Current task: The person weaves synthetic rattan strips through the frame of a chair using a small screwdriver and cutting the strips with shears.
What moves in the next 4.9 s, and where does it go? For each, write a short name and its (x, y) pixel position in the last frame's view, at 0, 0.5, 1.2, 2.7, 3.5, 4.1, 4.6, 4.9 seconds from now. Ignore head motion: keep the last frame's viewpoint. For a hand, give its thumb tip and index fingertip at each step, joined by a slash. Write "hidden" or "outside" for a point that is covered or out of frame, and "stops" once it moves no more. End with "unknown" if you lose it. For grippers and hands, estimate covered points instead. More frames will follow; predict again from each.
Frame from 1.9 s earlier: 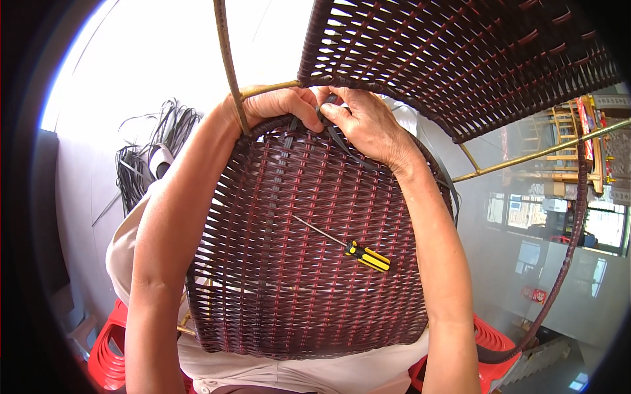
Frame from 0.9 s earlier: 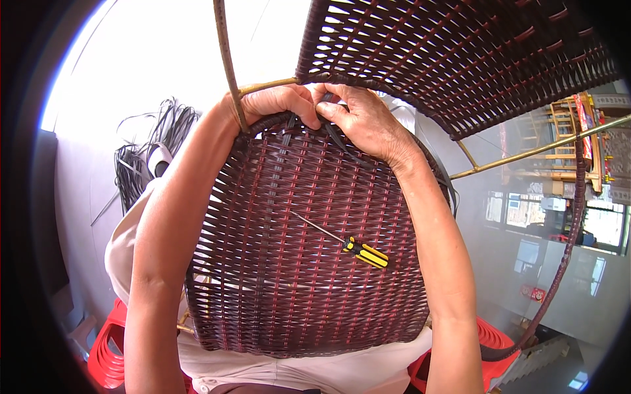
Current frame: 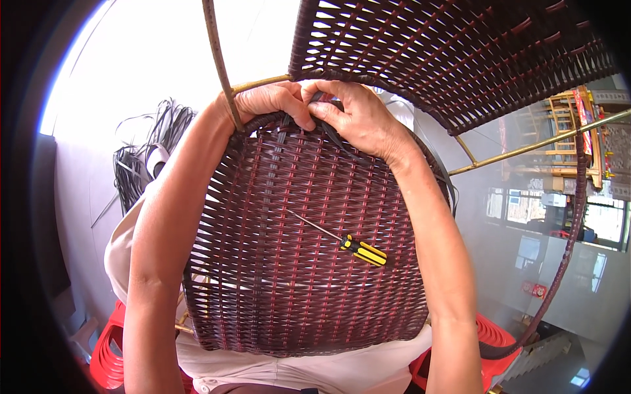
yellow and black screwdriver: (342, 240) (336, 251) (337, 184) (329, 186) (328, 183) (326, 179) (335, 188) (335, 188)
left hand: (312, 128)/(318, 121) (312, 123)/(309, 123) (311, 128)/(312, 128) (314, 126)/(322, 111) (321, 105)/(314, 100) (322, 107)/(311, 100) (326, 109)/(315, 103) (327, 104)/(321, 97)
right hand: (316, 111)/(311, 100) (335, 261)/(342, 242) (346, 207)/(343, 180) (332, 210)/(334, 181) (334, 204)/(333, 178) (337, 196)/(333, 173) (333, 198)/(335, 174) (332, 200)/(335, 175)

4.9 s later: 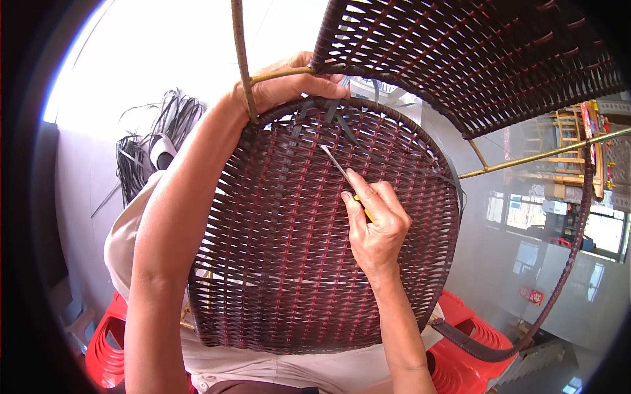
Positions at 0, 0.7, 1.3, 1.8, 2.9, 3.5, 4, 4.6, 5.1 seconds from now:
yellow and black screwdriver: (351, 184) (351, 184) (353, 187) (357, 185) (312, 218) (316, 229) stops
dark synthetic rattan strips: (342, 87) (340, 83) (342, 87) (341, 98) stops
left hand: (348, 98)/(341, 90) (347, 96)/(337, 88) (340, 107)/(331, 95) (330, 126)/(340, 104) (321, 140)/(336, 117) (327, 133)/(341, 119) (327, 124)/(343, 113) stops
right hand: (346, 197)/(352, 171) (347, 197)/(353, 172) (350, 198)/(356, 174) (350, 197)/(356, 171) (321, 232)/(314, 210) (319, 153)/(332, 140) (326, 147)/(331, 138) (329, 141)/(335, 133) (323, 142)/(326, 132)

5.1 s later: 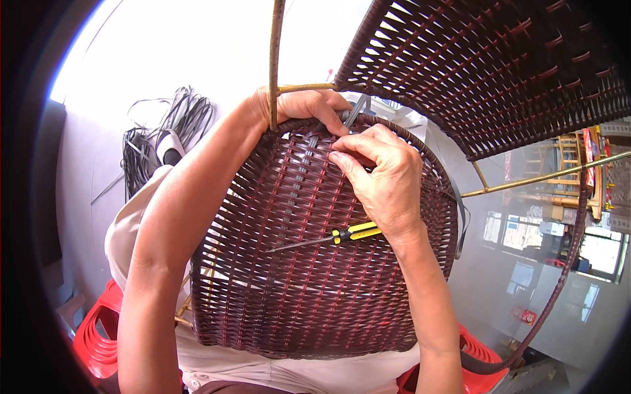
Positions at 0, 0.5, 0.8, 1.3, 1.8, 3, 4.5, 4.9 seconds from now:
dark synthetic rattan strips: (353, 116) (352, 117) (353, 111) (349, 118) (347, 117) (295, 294) (290, 331) (266, 289)
left hand: (340, 139)/(358, 128) (342, 138)/(358, 128) (335, 138)/(355, 128) (340, 139)/(358, 129) (337, 139)/(352, 132) (299, 271)/(314, 274) outside (257, 258)/(282, 261)
right hand: (336, 156)/(340, 146) (340, 158)/(341, 150) (332, 153)/(338, 147) (339, 171)/(341, 169) (332, 164)/(345, 186) outside (284, 347)/(266, 339) outside

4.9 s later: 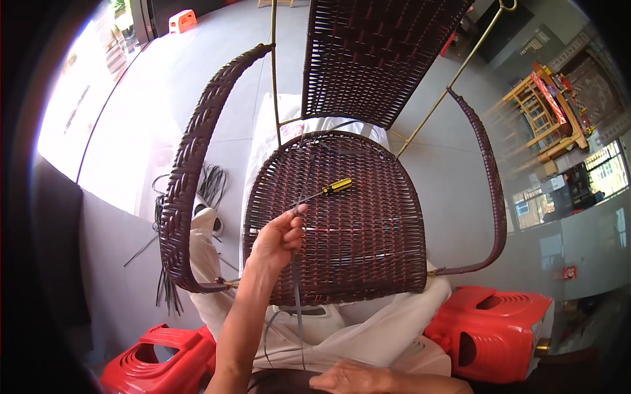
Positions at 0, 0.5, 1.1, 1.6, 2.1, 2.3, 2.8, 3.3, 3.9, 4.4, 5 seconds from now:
yellow and black screwdriver: (323, 192) (323, 192) (323, 192) (323, 192) (323, 192) (323, 192) (323, 192) (323, 192) (323, 192) (398, 206) (411, 208)
dark synthetic rattan strips: (296, 231) (299, 258) (290, 212) (331, 231) (300, 202) (280, 176) (274, 202) (301, 236) (299, 195) (309, 233) (319, 261)
left hand: (288, 212)/(302, 212) (276, 367)/(283, 367) (270, 227)/(277, 217) (299, 155)/(301, 143) (296, 158)/(305, 138) (297, 162)/(305, 140) (295, 162)/(309, 140) (305, 181)/(311, 184) (308, 174)/(313, 180) (309, 231)/(317, 238) (321, 295)/(328, 299)
right hand: (322, 387)/(316, 379) (311, 216)/(299, 219) (293, 215)/(287, 224) (330, 237)/(319, 235) (301, 206)/(295, 212) (282, 181)/(278, 190) (278, 205)/(274, 213) (302, 247)/(292, 247) (329, 231)/(324, 217) (396, 211)/(400, 205) (335, 209)/(331, 210)

